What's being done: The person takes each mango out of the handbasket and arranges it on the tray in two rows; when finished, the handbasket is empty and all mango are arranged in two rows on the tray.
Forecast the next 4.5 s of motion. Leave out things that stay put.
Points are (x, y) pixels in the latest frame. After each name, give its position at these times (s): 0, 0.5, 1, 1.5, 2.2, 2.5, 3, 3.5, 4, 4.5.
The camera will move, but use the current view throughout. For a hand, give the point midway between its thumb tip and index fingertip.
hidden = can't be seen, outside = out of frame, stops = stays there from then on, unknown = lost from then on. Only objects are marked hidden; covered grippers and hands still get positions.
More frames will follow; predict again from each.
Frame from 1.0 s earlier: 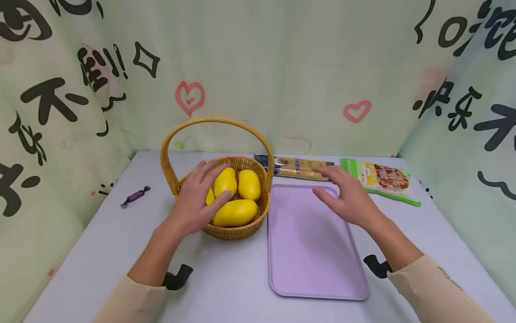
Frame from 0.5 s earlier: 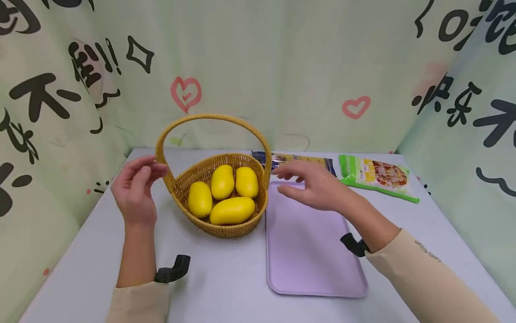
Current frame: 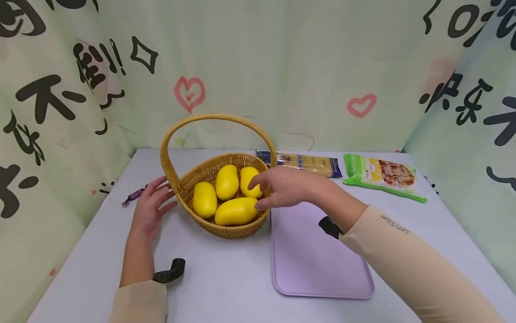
yellow mango: (237, 212) (237, 212) (234, 213) (235, 212) (241, 199) (252, 190) (282, 201) (304, 199) (297, 199) (293, 198)
left hand: (176, 179) (185, 183) stops
right hand: (259, 198) (240, 205) (237, 212) (238, 210) (246, 197) (255, 188) (284, 196) (304, 194) (297, 193) (290, 194)

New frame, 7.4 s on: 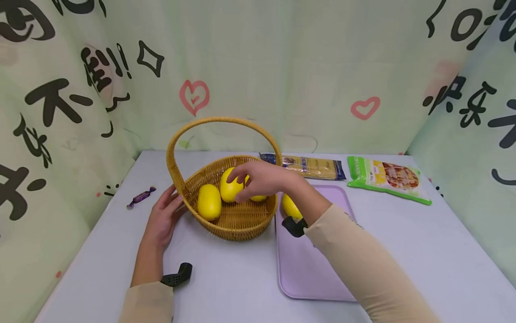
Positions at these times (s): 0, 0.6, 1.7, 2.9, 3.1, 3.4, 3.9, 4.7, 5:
yellow mango: (257, 188) (257, 188) (253, 187) (248, 177) (252, 179) (256, 183) (270, 197) (319, 202) (334, 196)
right hand: (240, 190) (239, 177) (250, 186) (250, 179) (253, 183) (259, 188) (274, 202) (318, 207) (330, 199)

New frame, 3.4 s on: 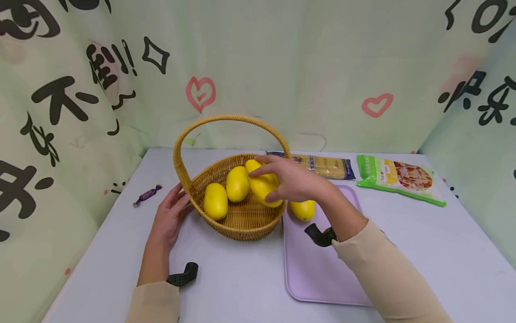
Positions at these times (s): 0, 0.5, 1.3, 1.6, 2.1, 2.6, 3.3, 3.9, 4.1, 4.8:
yellow mango: (264, 184) (277, 198) (328, 204) (344, 198) (344, 203) (341, 203) stops
right hand: (266, 188) (282, 203) (327, 209) (339, 200) (340, 205) (336, 204) (334, 197) (305, 185) (286, 184) (247, 175)

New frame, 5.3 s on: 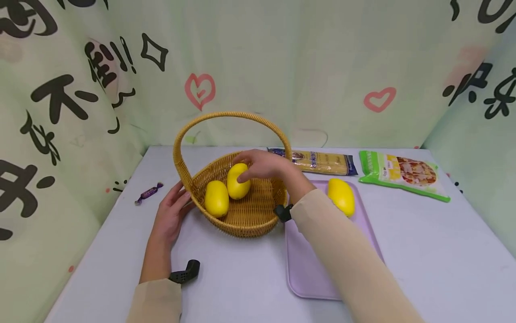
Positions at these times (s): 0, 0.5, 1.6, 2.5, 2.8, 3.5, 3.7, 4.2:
yellow mango: (238, 181) (239, 182) (239, 182) (237, 169) (240, 173) (254, 183) (260, 191) (278, 206)
right hand: (243, 171) (239, 178) (240, 184) (238, 173) (241, 176) (256, 191) (264, 198) (282, 215)

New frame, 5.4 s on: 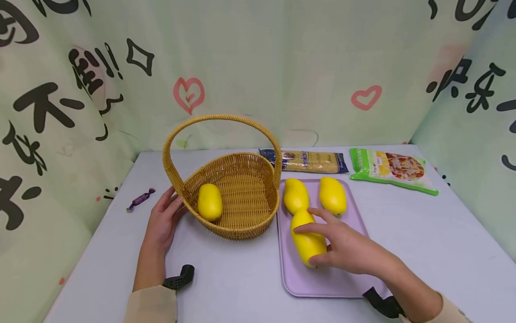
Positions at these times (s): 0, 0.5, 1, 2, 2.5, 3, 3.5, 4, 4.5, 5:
yellow mango: (309, 239) (303, 247) (298, 246) (291, 245) (290, 251) stops
right hand: (306, 246) (302, 254) (300, 253) (300, 252) (301, 242) (277, 207) (246, 191) (231, 185) (219, 188) (212, 196)

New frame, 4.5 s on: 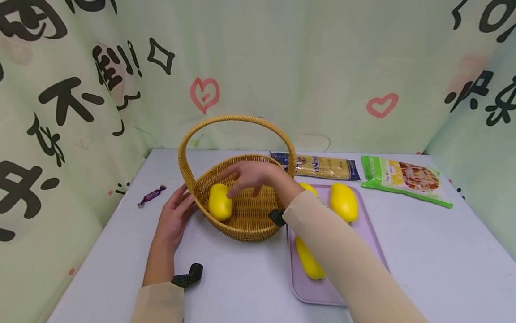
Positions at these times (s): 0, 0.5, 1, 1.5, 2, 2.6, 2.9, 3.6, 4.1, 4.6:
yellow mango: (220, 202) (220, 203) (222, 202) (228, 192) (238, 187) (254, 190) (270, 194) (310, 204) (347, 224) (356, 254)
right hand: (231, 188) (223, 196) (224, 199) (231, 192) (243, 187) (260, 191) (278, 195) (320, 206) (353, 224) (362, 252)

